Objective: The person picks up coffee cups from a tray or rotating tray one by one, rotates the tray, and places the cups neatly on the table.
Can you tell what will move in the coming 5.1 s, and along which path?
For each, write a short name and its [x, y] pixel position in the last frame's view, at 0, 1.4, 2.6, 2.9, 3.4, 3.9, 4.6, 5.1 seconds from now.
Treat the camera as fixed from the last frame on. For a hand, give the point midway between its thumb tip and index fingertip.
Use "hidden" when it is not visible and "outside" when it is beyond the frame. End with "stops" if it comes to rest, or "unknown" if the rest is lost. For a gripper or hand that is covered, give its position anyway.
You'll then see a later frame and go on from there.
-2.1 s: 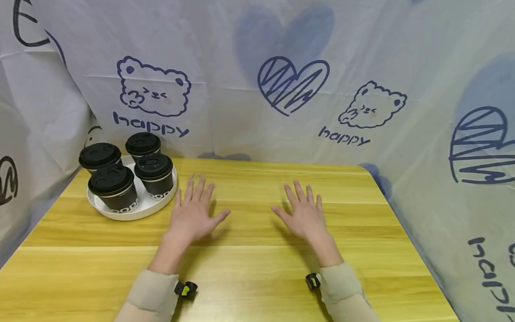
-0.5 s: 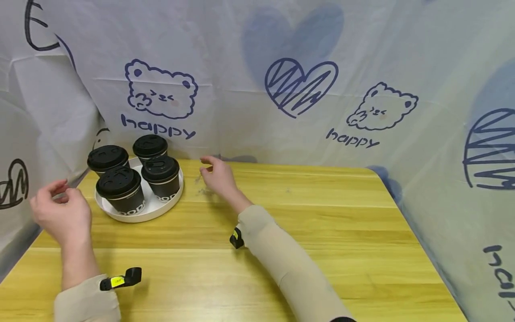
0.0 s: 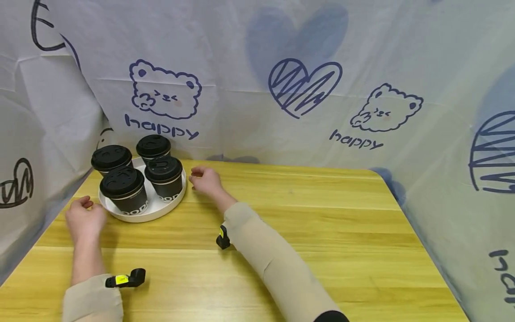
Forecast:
round white tray: [145, 192] [154, 192] [221, 187] [239, 186] [257, 188] stops
black lidded coffee cup: [126, 191] [136, 190] [204, 184] [223, 181] [242, 182] stops
black lidded coffee cup: [165, 178] [175, 178] [239, 183] [257, 183] [275, 187] stops
black lidded coffee cup: [113, 163] [126, 161] [204, 155] [224, 154] [246, 154] stops
black lidded coffee cup: [154, 150] [167, 151] [238, 155] [256, 155] [278, 158] stops
left hand: [98, 200] [118, 198] [186, 183] [204, 180] [222, 179] [224, 178] [223, 174] [227, 169]
right hand: [193, 173] [195, 182] [253, 187] [269, 188] [286, 194] [290, 188] [288, 184] [288, 183]

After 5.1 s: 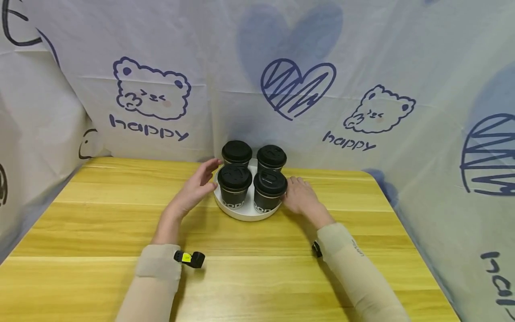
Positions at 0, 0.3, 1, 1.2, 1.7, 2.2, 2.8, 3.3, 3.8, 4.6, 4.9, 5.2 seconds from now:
black lidded coffee cup: [234, 185] [234, 185] [234, 185] [234, 186] [232, 184] [229, 178] [218, 169] [195, 162] [174, 161] [133, 158] [123, 158] [122, 161]
left hand: [218, 171] [227, 176] [233, 181] [232, 181] [231, 181] [228, 176] [217, 167] [195, 161] [176, 161] [135, 157] [127, 156] [126, 159]

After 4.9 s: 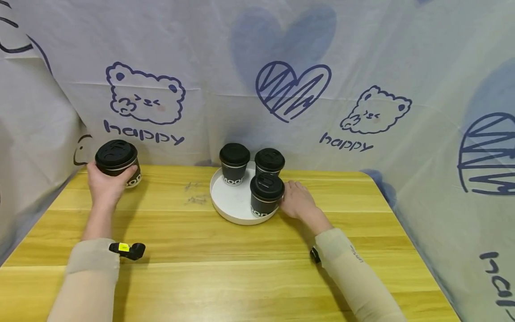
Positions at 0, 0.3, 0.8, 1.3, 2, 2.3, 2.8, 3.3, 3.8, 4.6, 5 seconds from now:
left hand: [123, 161] [121, 164] [120, 168] [121, 169] [114, 161] [119, 154] [157, 154] [188, 161] [209, 180] [212, 189] [212, 187]
right hand: [279, 190] [279, 190] [279, 191] [279, 191] [279, 191] [279, 191] [279, 190] [279, 191] [279, 191] [278, 194] [278, 179]

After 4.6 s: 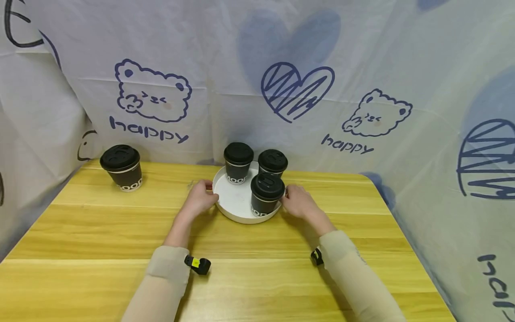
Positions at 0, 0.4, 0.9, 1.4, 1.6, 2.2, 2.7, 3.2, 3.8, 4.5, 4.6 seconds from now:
black lidded coffee cup: [266, 194] [265, 194] [263, 195] [259, 195] [259, 196] [256, 196] [254, 196] [250, 196] [247, 195] stops
black lidded coffee cup: [238, 162] [239, 161] [241, 161] [243, 160] [244, 160] [247, 160] [248, 160] [252, 159] [254, 159] stops
black lidded coffee cup: [272, 165] [273, 167] [274, 168] [275, 170] [276, 171] [276, 173] [276, 175] [277, 179] [276, 181] stops
right hand: [280, 193] [280, 179] [279, 183] [281, 187] [281, 189] [281, 186] [280, 186] [280, 190] stops

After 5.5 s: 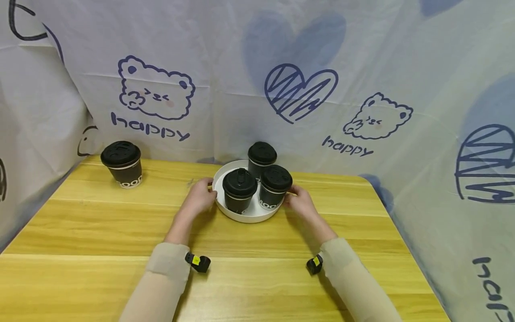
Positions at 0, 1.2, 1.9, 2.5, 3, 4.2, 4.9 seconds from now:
black lidded coffee cup: [239, 191] [233, 187] [231, 185] [230, 183] [229, 181] [227, 176] [227, 175]
black lidded coffee cup: [262, 159] [267, 161] [269, 162] [272, 163] [272, 164] [275, 168] [276, 171]
black lidded coffee cup: [274, 186] [271, 190] [268, 192] [266, 193] [264, 194] [258, 193] [255, 194]

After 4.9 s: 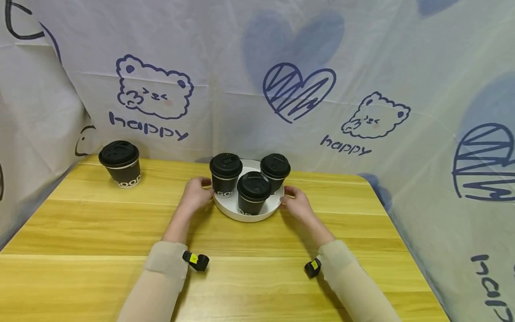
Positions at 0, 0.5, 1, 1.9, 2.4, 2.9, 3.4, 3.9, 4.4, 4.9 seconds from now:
black lidded coffee cup: [225, 174] [226, 174] [226, 174] [226, 174] [225, 173] [223, 169] [220, 164] [207, 160] [188, 159] [176, 161]
left hand: [211, 183] [211, 183] [211, 182] [222, 175] [223, 175] [220, 171] [217, 167] [205, 163] [189, 162] [177, 162]

